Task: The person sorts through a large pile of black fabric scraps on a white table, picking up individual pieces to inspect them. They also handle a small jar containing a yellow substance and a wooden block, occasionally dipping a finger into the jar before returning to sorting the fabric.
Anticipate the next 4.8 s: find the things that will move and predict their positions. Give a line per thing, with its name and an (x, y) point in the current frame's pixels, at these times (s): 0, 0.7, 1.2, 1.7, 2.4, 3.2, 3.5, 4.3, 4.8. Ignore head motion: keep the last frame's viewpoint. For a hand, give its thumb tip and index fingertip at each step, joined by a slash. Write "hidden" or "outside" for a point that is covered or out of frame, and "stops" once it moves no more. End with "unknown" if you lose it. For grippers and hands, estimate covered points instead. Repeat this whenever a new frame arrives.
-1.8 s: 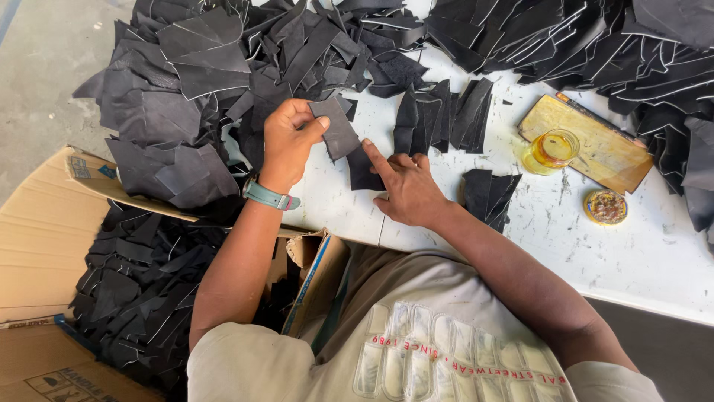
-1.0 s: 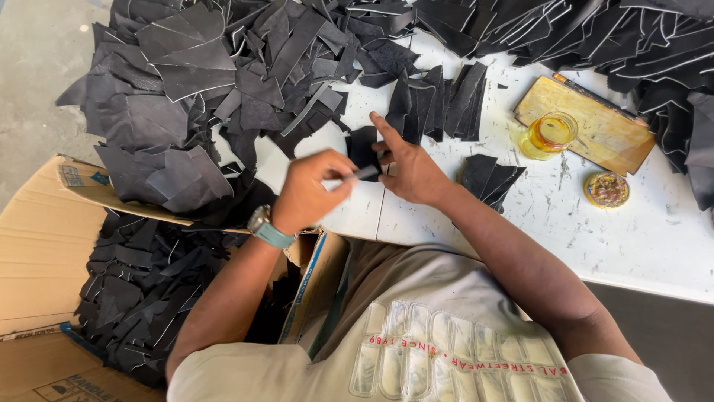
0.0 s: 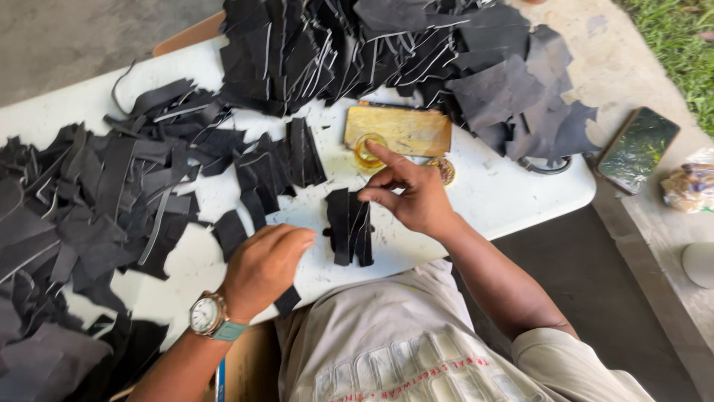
glass bottle of amber glue: hidden outside outside (506, 0) (346, 153) (305, 150) (287, 143) (297, 132) (292, 128)
small cream bottle stopper: hidden outside outside outside (394, 119) (549, 142) (442, 174) (437, 167) (440, 163)
left hand: (304, 244)/(307, 235) (479, 164)/(490, 112) (456, 130)/(458, 94) (516, 56)/outside (359, 188)/(365, 129) (320, 174)/(340, 138) (305, 163)/(326, 133) (324, 142)/(335, 128) (322, 137)/(333, 125)
right hand: (363, 197)/(369, 141) outside outside outside (392, 125)/(400, 68) (568, 146)/(595, 113) (453, 180)/(473, 137) (443, 175)/(471, 127) (448, 171)/(479, 126)

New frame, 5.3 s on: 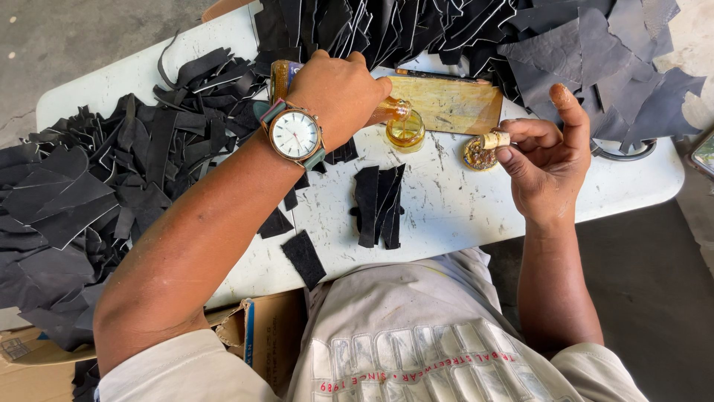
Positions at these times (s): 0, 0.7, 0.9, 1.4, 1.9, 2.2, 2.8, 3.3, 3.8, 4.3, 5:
glass bottle of amber glue: (332, 92) (334, 91) (334, 92) (331, 94) (333, 93) (333, 98) (340, 101) (334, 100) (341, 68) outside outside
small cream bottle stopper: (495, 140) (491, 139) (489, 139) (480, 132) (469, 126) (448, 111) (415, 101) (405, 98) (417, 50) outside hidden
left hand: (366, 109)/(376, 88) (351, 114)/(376, 90) (352, 114)/(376, 88) (347, 119)/(373, 91) (355, 110)/(377, 88) (345, 111)/(372, 88) (349, 129)/(376, 81) (343, 115)/(373, 77) (349, 102)/(367, 36) (515, 96)/outside (445, 164)/(441, 84)
right hand: (500, 149)/(552, 96) (498, 152)/(552, 97) (495, 152)/(549, 96) (485, 146)/(540, 89) (475, 139)/(530, 80) (453, 120)/(503, 61) (414, 111)/(440, 47) (404, 109)/(418, 53) (417, 79)/outside (523, 40)/outside outside

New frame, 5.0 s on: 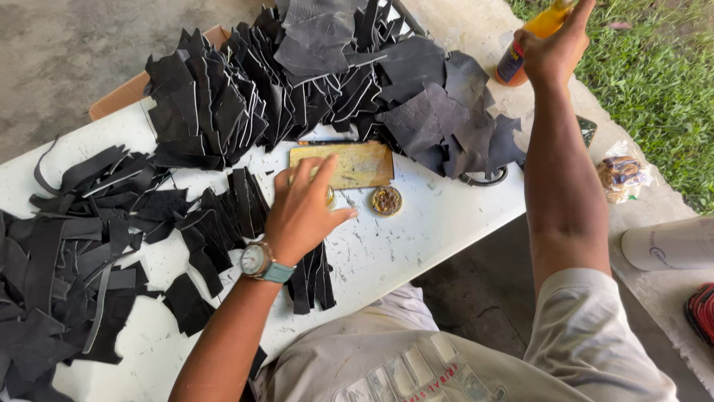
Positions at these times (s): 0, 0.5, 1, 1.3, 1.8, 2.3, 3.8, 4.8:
glass bottle of amber glue: (533, 42) (517, 71) stops
small glass jar of yellow glue: (327, 198) (327, 198) (327, 198) (327, 198) (319, 197) (327, 190) (359, 200) (358, 218)
round glue-crusted jar lid: (386, 201) (386, 201) (386, 201) (386, 201) (375, 237) (333, 150) stops
large scissors with wrapped handles: (484, 176) (484, 176) (457, 210) (433, 205) (429, 203) (421, 194) (387, 208) (379, 203)
left hand: (356, 222)/(334, 157) (424, 216)/(425, 196) (433, 186)/(453, 165) (385, 182)/(404, 161) (343, 214)/(309, 177) (347, 205)/(323, 172) (360, 219)/(381, 208) (351, 227)/(366, 204)
right hand: (519, 33)/outside (525, 140)/(567, 95) (453, 228)/(486, 187) (437, 245)/(460, 201) (379, 253)/(380, 192) (427, 217)/(434, 160) (401, 231)/(405, 181) (394, 230)/(400, 182)

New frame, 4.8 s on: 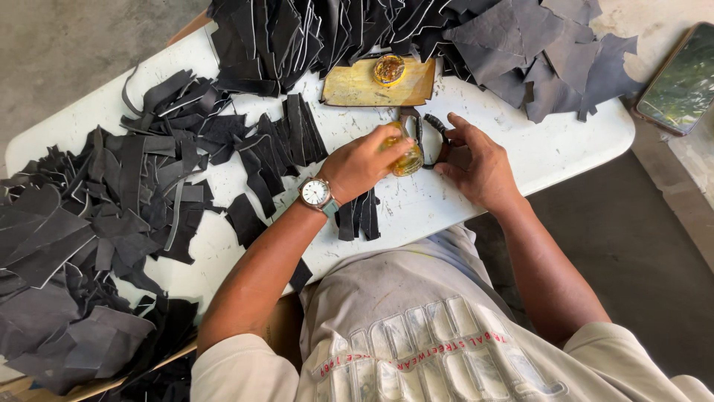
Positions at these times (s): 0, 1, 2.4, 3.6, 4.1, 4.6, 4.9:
large scissors with wrapped handles: (425, 140) (422, 137) (397, 123) (423, 135) (421, 134) stops
left hand: (392, 164)/(411, 139) (396, 177)/(381, 133) (407, 175)/(404, 135) (384, 158)/(412, 148) (390, 161)/(412, 153) (387, 167)/(422, 153) (393, 161)/(433, 142)
right hand: (438, 172)/(452, 118) (434, 165)/(447, 111) (424, 166)/(406, 162) (430, 170)/(445, 95) (432, 166)/(453, 103) stops

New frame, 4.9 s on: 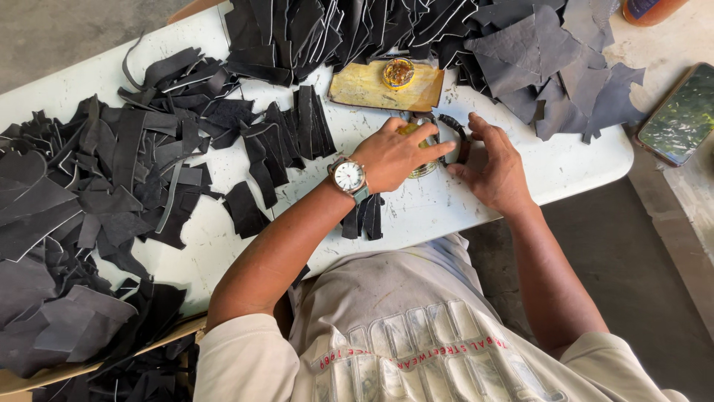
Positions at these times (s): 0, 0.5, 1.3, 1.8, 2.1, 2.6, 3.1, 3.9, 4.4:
bunch of dark fabric scraps: hidden hidden (207, 134) (232, 125) (235, 117) (222, 126) (215, 124) (224, 125) (173, 99)
left hand: (407, 163)/(450, 147) (317, 150)/(309, 105) (181, 124)/(170, 114) (216, 147)/(225, 118) (233, 140)/(226, 127) (197, 122)/(187, 109) (239, 142)/(193, 125) (221, 137)/(208, 122) (179, 110)/(174, 120)
right hand: (447, 171)/(475, 114) (464, 163)/(467, 118) (454, 207)/(452, 183) (448, 205)/(445, 182) (451, 202)/(447, 179) (453, 203)/(448, 183) (455, 199)/(452, 183) (334, 211)/(312, 166) (279, 187)/(236, 141)

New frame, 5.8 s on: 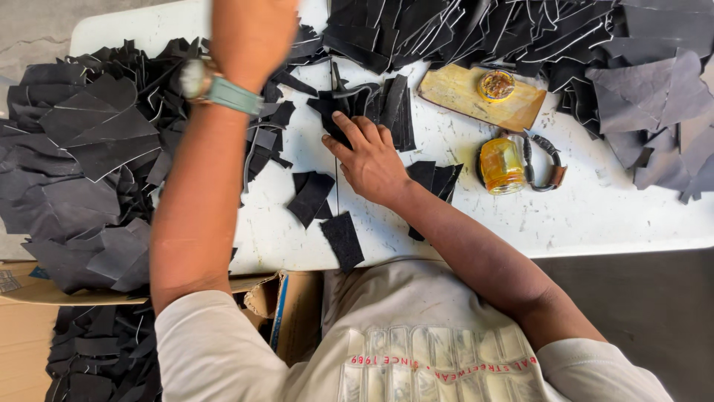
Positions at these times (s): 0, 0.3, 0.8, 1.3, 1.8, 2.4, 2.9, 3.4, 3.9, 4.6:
bunch of dark fabric scraps: hidden (497, 55) (487, 98) stops
tapered black fabric piece: hidden hidden hidden (326, 119) (301, 86) (322, 99) (307, 102) (295, 103) (350, 125) (423, 189)
left hand: outside/(301, 11) (475, 63)/(484, 38) (461, 91)/(459, 41) (308, 122)/(312, 106) (285, 91)/(282, 77) (309, 95)/(303, 79) (276, 65)/(270, 63) (279, 107)/(282, 98) (350, 128)/(344, 111) (417, 180)/(417, 163)
right hand: (347, 163)/(325, 136) (351, 161)/(341, 141) (357, 165)/(340, 142) (344, 174)/(320, 144) (347, 171)/(325, 144) (366, 165)/(356, 137) (489, 177)/(501, 154) (434, 174)/(438, 142) (506, 214)/(514, 196) (516, 222)/(504, 186)

